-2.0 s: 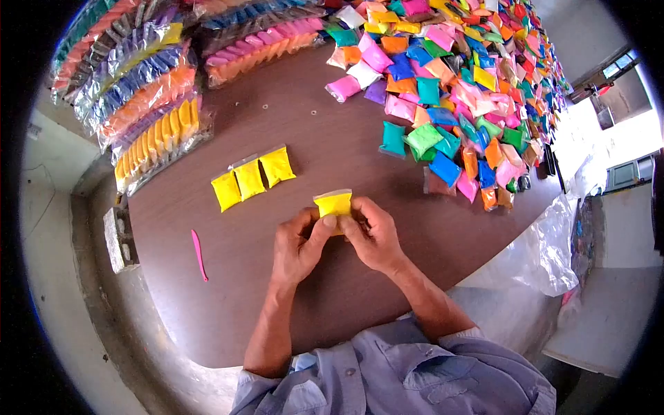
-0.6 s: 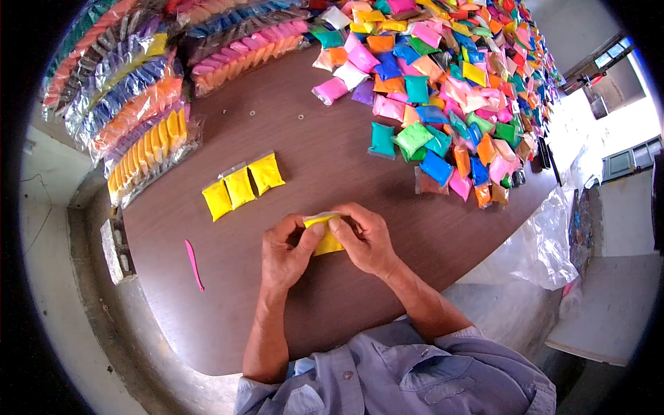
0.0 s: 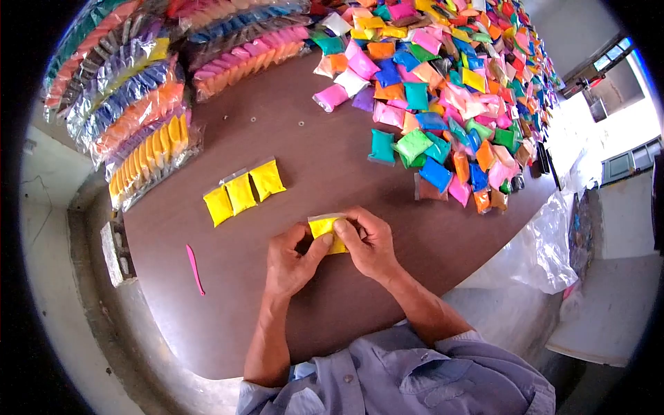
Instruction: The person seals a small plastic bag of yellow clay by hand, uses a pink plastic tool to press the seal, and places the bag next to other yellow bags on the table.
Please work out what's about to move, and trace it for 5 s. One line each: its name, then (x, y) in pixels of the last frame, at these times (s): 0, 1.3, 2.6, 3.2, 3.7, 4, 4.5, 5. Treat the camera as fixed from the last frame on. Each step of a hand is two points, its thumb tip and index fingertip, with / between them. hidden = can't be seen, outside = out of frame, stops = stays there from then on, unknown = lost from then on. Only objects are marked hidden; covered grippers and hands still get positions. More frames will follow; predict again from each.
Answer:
small bag of yellow clay: (329, 233) (317, 220) (321, 233) (321, 231) (321, 224) (319, 220) (329, 217) (355, 184)
left hand: (327, 236)/(321, 234) (319, 233)/(317, 230) (313, 231)/(316, 227) (298, 217)/(302, 215) (304, 217)/(307, 213) (304, 222)/(305, 227) (319, 222)/(322, 226) (350, 198)/(347, 209)
right hand: (339, 223)/(336, 221) (330, 228)/(330, 221) (333, 228)/(333, 221) (341, 224)/(340, 221) (335, 227)/(335, 217) (336, 229)/(337, 225) (343, 223)/(339, 218) (366, 187)/(362, 186)

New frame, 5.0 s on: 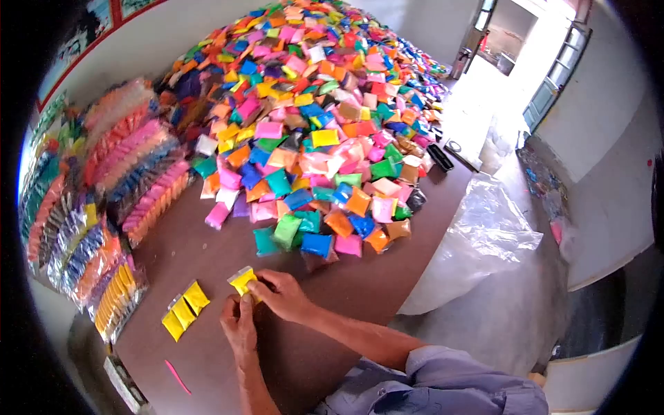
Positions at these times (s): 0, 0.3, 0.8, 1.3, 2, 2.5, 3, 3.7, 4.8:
small bag of yellow clay: (245, 283) (238, 292) (241, 297) (246, 301) (247, 302) (247, 292) (243, 292) (244, 297) (250, 301)

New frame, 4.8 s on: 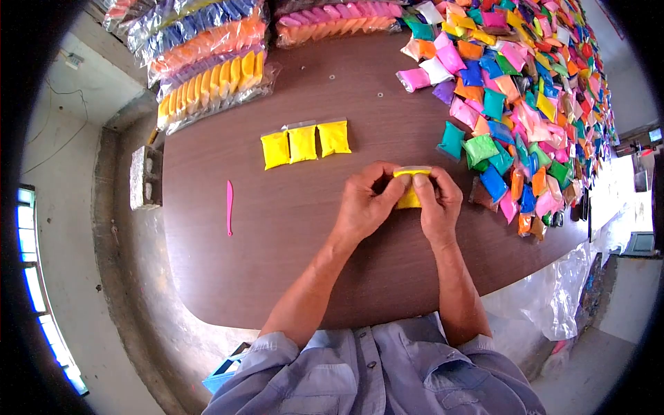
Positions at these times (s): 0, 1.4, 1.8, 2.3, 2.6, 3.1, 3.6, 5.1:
small bag of yellow clay: (411, 188) (413, 177) (411, 184) (414, 191) (418, 188) (421, 175) (420, 175) (418, 190)
left hand: (403, 180)/(402, 174) (404, 182)/(401, 176) (407, 181)/(402, 176) (407, 185)/(407, 182) (411, 186)/(410, 182) (410, 189)/(405, 179) (411, 190)/(409, 179) (414, 191)/(410, 186)
right hand: (417, 176)/(414, 175) (417, 178)/(413, 167) (416, 184)/(414, 174) (421, 190)/(420, 180) (428, 189)/(424, 179) stops

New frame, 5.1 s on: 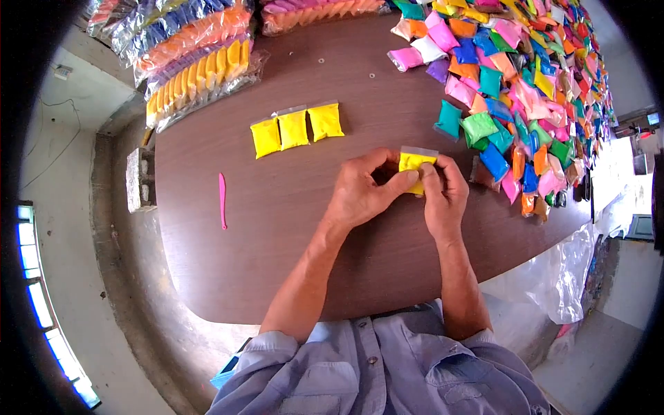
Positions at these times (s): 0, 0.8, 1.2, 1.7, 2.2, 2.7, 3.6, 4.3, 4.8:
small bag of yellow clay: (416, 170) (414, 155) (418, 161) (414, 170) (412, 173) (408, 177) (411, 168) (419, 164) (421, 162)

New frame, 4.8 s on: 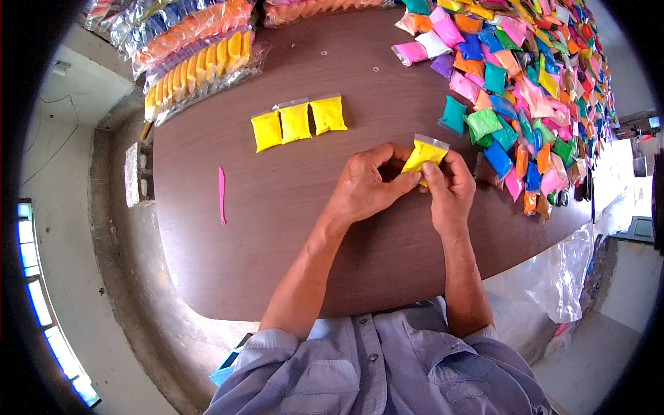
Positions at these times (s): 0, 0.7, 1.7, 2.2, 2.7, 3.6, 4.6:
small bag of yellow clay: (425, 158) (422, 156) (412, 174) (416, 169) (417, 162) (407, 171) (404, 193)
left hand: (414, 175)/(408, 162) (408, 167)/(405, 158) (408, 166)/(405, 160) (409, 170)/(405, 164) (409, 169)/(404, 162) (398, 180)/(394, 173) (388, 182)/(388, 179)
right hand: (426, 165)/(430, 152) (421, 166)/(424, 150) (422, 170)/(421, 161) (427, 165)/(426, 155) (426, 167)/(426, 151) (416, 179)/(414, 164) (408, 183)/(404, 176)

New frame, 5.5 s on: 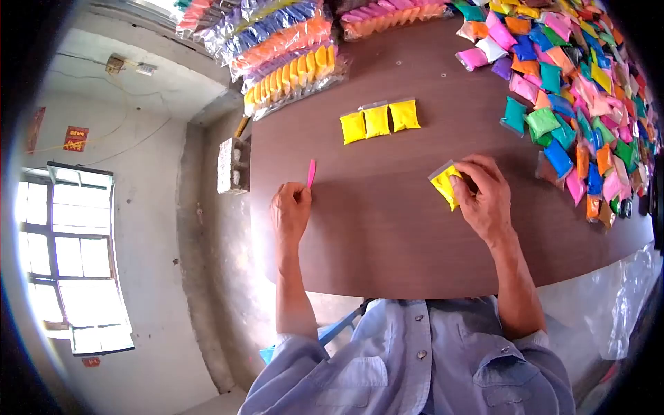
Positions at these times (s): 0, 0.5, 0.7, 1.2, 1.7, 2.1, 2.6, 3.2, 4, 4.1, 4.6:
small bag of yellow clay: (449, 184) (450, 184) (452, 189) (452, 195) (453, 199) (451, 198) (451, 198) (453, 198) (451, 204) stops
pink plastic sculpting tool: (309, 183) (311, 186) (313, 189) (317, 194) (433, 205) (418, 194) (426, 187) (437, 194) (429, 202) (437, 215) (431, 216)
left hand: (306, 190)/(302, 191) (307, 193)/(306, 190) (308, 196)/(308, 194) (311, 198)/(310, 198) (435, 209)/(438, 199) (416, 197)/(412, 198) (422, 189)/(416, 191) (431, 195)/(427, 197) (423, 206)/(417, 209) (430, 216)/(424, 218) (426, 220)/(420, 222)
right hand: (458, 178)/(461, 165) (446, 203)/(452, 180) (446, 214)/(455, 188) (448, 224)/(455, 195) (451, 219)/(457, 197) (451, 218)/(456, 198) (450, 217)/(456, 198) (453, 213)/(458, 200) (454, 211)/(460, 197) stops

